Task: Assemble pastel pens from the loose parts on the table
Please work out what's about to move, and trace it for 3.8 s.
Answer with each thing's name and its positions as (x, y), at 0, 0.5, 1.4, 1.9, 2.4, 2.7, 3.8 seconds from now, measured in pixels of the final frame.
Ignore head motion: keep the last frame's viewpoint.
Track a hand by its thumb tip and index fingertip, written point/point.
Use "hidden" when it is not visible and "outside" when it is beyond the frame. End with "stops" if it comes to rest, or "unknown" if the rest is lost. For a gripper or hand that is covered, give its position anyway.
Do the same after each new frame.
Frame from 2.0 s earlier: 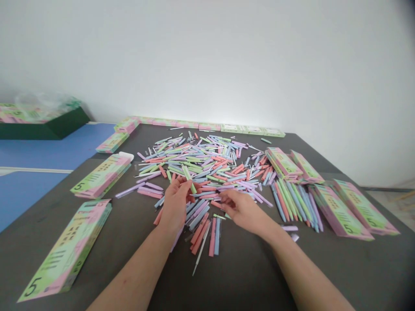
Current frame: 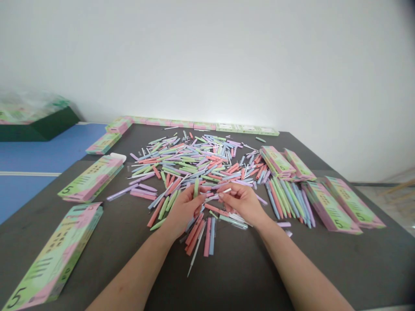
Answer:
light green pen barrel: (196, 189) (191, 186) (184, 184) stops
white pen refill: (219, 194) (201, 183) (193, 186) stops
left hand: (209, 195)/(206, 195) (205, 189)/(200, 194) (199, 184)/(193, 191) stops
right hand: (219, 195)/(218, 196) (219, 188)/(214, 187) (232, 171)/(227, 170) (237, 172)/(232, 172) (229, 176)/(230, 177) (231, 177)/(231, 178) (235, 172)/(229, 172)

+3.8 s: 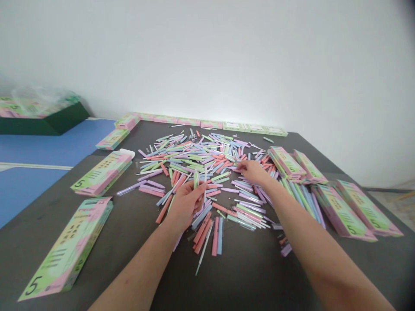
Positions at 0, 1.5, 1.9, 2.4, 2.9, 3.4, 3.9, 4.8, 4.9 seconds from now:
small metal pen spring: hidden hidden hidden hidden hidden (226, 159) (214, 204) (214, 207) (214, 207)
left hand: (211, 185)/(205, 191) (211, 185)/(206, 191) (212, 186)/(206, 193) (211, 186)/(206, 192) (212, 187)/(205, 196) (216, 191)/(213, 194) (210, 184)/(207, 190) stops
right hand: (242, 171)/(236, 171) (240, 174)/(239, 174) (239, 168)/(237, 169) (236, 170)/(232, 170) (232, 170)/(229, 171) (231, 167)/(225, 163) (215, 208)/(215, 204) (216, 214)/(215, 213) (216, 213)/(215, 213)

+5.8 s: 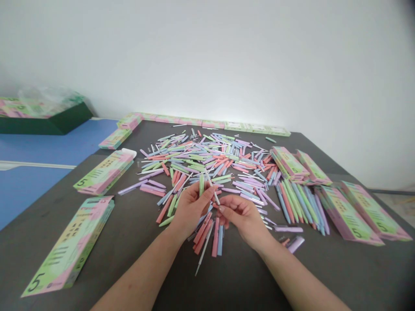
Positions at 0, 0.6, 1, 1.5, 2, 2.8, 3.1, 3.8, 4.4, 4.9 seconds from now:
light green pen barrel: (202, 184) (204, 184) (192, 186) (193, 186) (199, 187) (207, 187) (207, 187) (216, 196) (219, 202) (215, 189)
white pen refill: (213, 190) (216, 189) (214, 202) (213, 206) (216, 205) (227, 206) (224, 203) (237, 191) (235, 194) (227, 179)
left hand: (216, 188)/(213, 197) (215, 187)/(216, 195) (186, 172)/(195, 174) (189, 171)/(195, 176) (195, 174)/(200, 179) (210, 185)/(196, 166) (210, 184)/(199, 172) (222, 197)/(220, 198) (224, 205)/(225, 207) (217, 192)/(219, 191)
right hand: (219, 207)/(216, 207) (223, 205)/(217, 207) (225, 216)/(225, 221) (222, 218)/(223, 224) (221, 215)/(220, 219) (232, 215)/(232, 220) (227, 210)/(226, 214) (249, 185)/(241, 184) (245, 189)/(237, 189) (243, 163)/(230, 166)

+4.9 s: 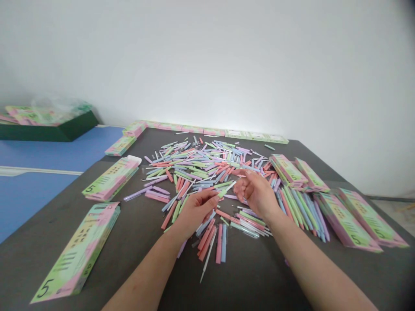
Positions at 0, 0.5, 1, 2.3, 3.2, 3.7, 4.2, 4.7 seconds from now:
light green pen barrel: (219, 195) (189, 174) (184, 171) (185, 172) (191, 175) (189, 173) (198, 178) (208, 189)
white pen refill: (230, 186) (195, 162) (188, 160) (189, 160) (197, 164) (194, 162) (207, 167) (222, 181)
light green tapered pen half: hidden hidden hidden hidden (205, 173) (200, 170) (223, 163) (259, 160)
left hand: (221, 199)/(222, 198) (192, 177)/(192, 181) (187, 175)/(187, 179) (188, 176)/(188, 181) (194, 179)/(194, 179) (189, 178)/(192, 180) (199, 184)/(199, 181) (208, 194)/(208, 188)
right hand: (245, 171)/(233, 174) (202, 171)/(200, 174) (206, 172)/(206, 171) (201, 179)/(200, 179) (212, 183)/(212, 181) (204, 176)/(204, 177) (221, 163)/(222, 168) (260, 162)/(264, 152)

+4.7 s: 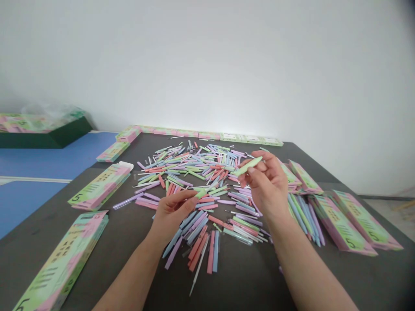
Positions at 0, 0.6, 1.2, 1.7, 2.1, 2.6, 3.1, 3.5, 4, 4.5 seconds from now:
light green pen barrel: (198, 195) (199, 198) (193, 201) (189, 201) (187, 198) stops
light green tapered pen half: (248, 166) (232, 176) (223, 188) (219, 192) (214, 193) stops
left hand: (198, 201)/(198, 195) (201, 204)/(201, 197) (201, 203)/(203, 197) (196, 201)/(197, 198) (193, 199)/(190, 197) stops
right hand: (248, 168)/(252, 157) (232, 178)/(237, 170) (218, 194)/(221, 189) (217, 197)/(218, 194) (217, 196)/(218, 198) (220, 199)/(218, 190) (219, 192)/(220, 198) (221, 188)/(226, 203) (221, 189)/(225, 203) (220, 192)/(221, 199)

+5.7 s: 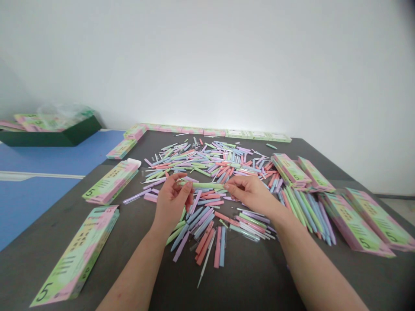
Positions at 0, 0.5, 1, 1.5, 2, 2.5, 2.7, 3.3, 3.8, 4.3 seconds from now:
light green pen barrel: (196, 185) (195, 187) (194, 186) (196, 186) (202, 191) (266, 183) (284, 190) (306, 200) hidden hidden
light green tapered pen half: (220, 187) (215, 196) (214, 195) (215, 191) (212, 199) (271, 194) (288, 198) hidden hidden hidden
left hand: (193, 182)/(190, 178) (191, 181)/(188, 176) (188, 180)/(186, 174) (190, 182)/(186, 181) (201, 186)/(197, 178) (201, 192)/(196, 178) (203, 191)/(199, 176) (195, 191)/(190, 178) (184, 187)/(175, 174) (182, 188)/(176, 176)
right hand: (225, 186)/(230, 197) (220, 201)/(218, 205) (218, 199)/(220, 206) (220, 194)/(224, 202) (212, 203)/(220, 210) (271, 196)/(269, 194) (287, 197)/(287, 197) (309, 205)/(309, 200) (260, 193)/(255, 191) (229, 188)/(222, 187)

